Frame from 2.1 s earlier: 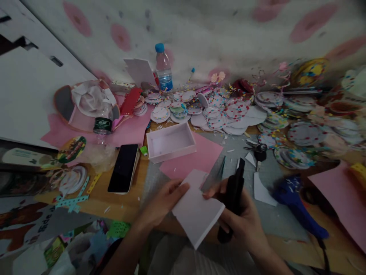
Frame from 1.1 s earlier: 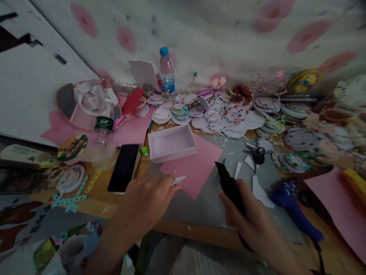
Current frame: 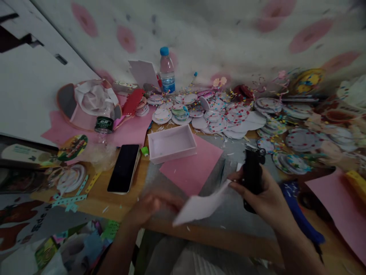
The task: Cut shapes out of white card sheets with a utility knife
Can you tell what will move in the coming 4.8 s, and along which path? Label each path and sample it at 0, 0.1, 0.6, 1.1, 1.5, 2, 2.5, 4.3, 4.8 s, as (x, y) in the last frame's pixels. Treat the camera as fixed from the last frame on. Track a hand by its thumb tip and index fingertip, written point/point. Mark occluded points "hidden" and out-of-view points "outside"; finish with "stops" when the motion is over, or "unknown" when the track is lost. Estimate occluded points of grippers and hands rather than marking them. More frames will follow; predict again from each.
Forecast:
black utility knife: (252, 180) (240, 176) (237, 187) (223, 196) (220, 198) (218, 196) (213, 196) (226, 208) (224, 205)
small notched white card piece: (201, 206) (197, 216) (175, 179) (184, 199) (183, 201) (182, 203) (184, 203) (179, 201) (174, 198)
left hand: (167, 197)/(184, 206) (162, 182)/(193, 201) (169, 183)/(165, 180) (178, 202)/(190, 187) (178, 204)/(191, 188) stops
right hand: (228, 180)/(237, 174) (220, 182)/(226, 173) (225, 178)/(227, 179) (217, 197)/(215, 190) (216, 201)/(213, 196) (217, 201)/(214, 196) (213, 202)/(212, 195) (210, 196)/(212, 192) (210, 194)/(214, 193)

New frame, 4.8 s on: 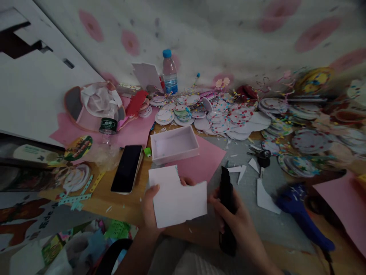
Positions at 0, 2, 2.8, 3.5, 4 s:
black utility knife: (227, 208) (231, 206) (237, 212) (229, 201) (235, 204)
small notched white card piece: (176, 199) (189, 187) (181, 185) (192, 204) (194, 193)
right hand: (212, 196)/(216, 195) (221, 196)/(220, 193) (227, 201)/(222, 197) (214, 194)/(217, 188) (220, 199)/(221, 198)

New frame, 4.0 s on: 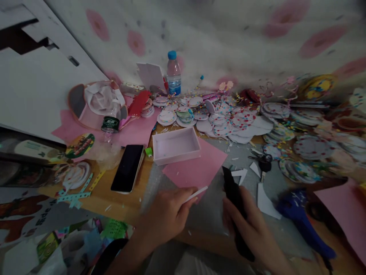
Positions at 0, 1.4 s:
black utility knife: (236, 208) (221, 210)
right hand: (222, 202)/(222, 201) (225, 220)/(222, 223)

